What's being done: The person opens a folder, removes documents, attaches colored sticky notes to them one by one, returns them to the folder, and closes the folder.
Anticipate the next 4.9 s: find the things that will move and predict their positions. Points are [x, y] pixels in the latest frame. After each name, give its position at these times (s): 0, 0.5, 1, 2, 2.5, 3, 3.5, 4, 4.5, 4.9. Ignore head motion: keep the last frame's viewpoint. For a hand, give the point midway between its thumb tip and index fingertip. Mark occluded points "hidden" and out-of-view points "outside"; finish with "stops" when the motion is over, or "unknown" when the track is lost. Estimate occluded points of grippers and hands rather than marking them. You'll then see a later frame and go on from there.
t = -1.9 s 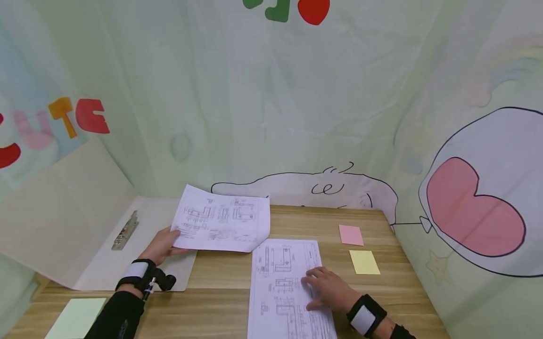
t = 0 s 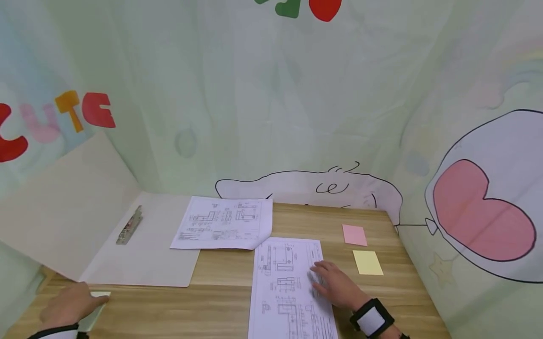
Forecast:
green sticky note pad: hidden [91, 309] [141, 297] [240, 272] [261, 272] [264, 273] [264, 276] [270, 279] [269, 277] [272, 273]
right hand: [301, 275] [301, 275] [299, 276] [261, 279] [256, 282] [260, 282] [262, 280] [267, 275] [271, 265] [268, 267]

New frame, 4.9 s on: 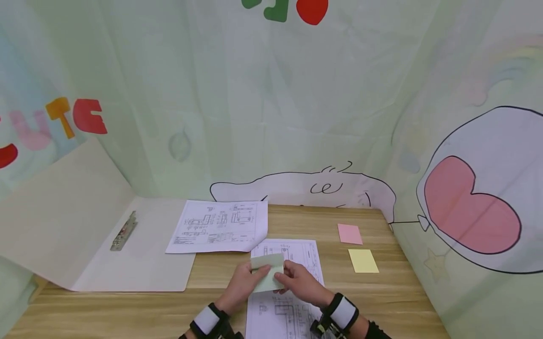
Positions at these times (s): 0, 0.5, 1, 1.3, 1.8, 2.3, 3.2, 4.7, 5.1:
green sticky note pad: [268, 274] [274, 273] [274, 283] [274, 285] [273, 286] [276, 291] [334, 282] [373, 295] [373, 296]
single green sticky note: hidden hidden [275, 268] [272, 268] [269, 265] [249, 256] [239, 256] [249, 256] [263, 269]
left hand: [262, 259] [266, 266] [263, 269] [263, 266] [259, 260] [242, 251] [231, 252] [242, 254] [257, 266]
right hand: [264, 268] [267, 271] [267, 271] [267, 273] [270, 277] [272, 282] [330, 278] [369, 288] [335, 270]

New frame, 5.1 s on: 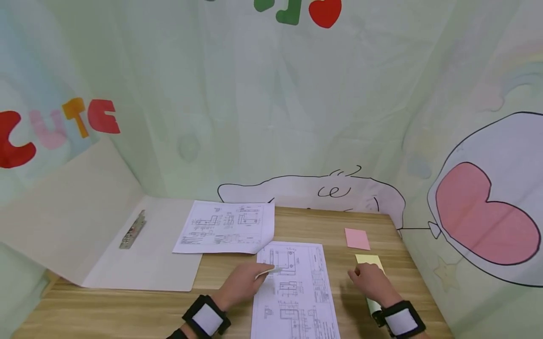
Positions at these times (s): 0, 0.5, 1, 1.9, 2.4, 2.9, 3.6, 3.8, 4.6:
single green sticky note: [269, 271] [294, 286] [293, 291] [289, 278] stops
left hand: [263, 269] [282, 282] [281, 285] [273, 281] [271, 283] stops
right hand: [342, 275] [287, 268] [277, 278] [279, 263] [277, 265] [275, 263] [263, 262] [264, 262] [271, 261]

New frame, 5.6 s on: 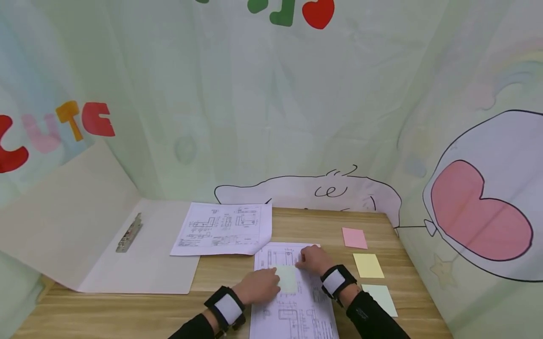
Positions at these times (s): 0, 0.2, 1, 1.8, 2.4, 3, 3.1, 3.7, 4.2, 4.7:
stapled technical drawings: [224, 230] [224, 230] [224, 230] [226, 232] [228, 221] [244, 208] [248, 209] [273, 248] [281, 269] [286, 275]
left hand: [269, 282] [259, 258] [204, 247] [185, 232] [195, 222] [208, 225] [211, 226] [233, 239] [248, 260] [256, 283]
right hand: [290, 262] [290, 262] [295, 306] [300, 324] [297, 319] [295, 313] [295, 312] unknown

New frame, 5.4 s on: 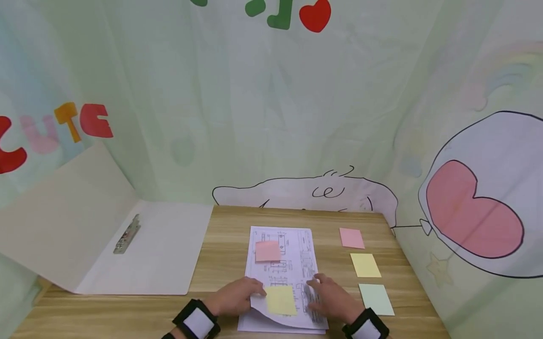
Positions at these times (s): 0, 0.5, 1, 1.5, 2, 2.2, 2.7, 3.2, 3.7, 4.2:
stapled technical drawings: [283, 277] [282, 276] [282, 277] [282, 278] [284, 276] [284, 275] [282, 272] [280, 267] [283, 265] [285, 264]
left hand: [249, 299] [245, 300] [246, 275] [243, 272] [247, 273] [253, 275] [252, 281] [247, 276] [248, 273] [250, 270]
right hand: [296, 293] [293, 301] [293, 293] [294, 297] [295, 298] [294, 297] [295, 289] [302, 276] [302, 268] [301, 266]

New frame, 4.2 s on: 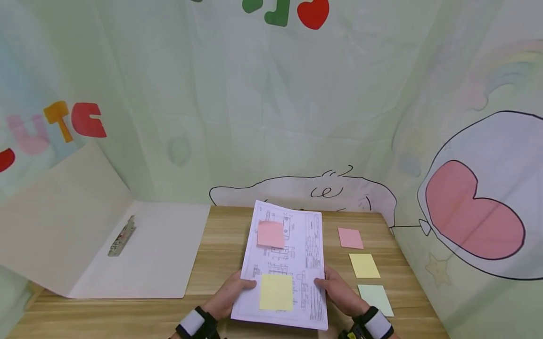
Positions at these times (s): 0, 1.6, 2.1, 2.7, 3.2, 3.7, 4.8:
white folder with metal clip: [112, 238] [112, 238] [111, 239] [114, 242] [125, 246] [149, 250] [187, 253]

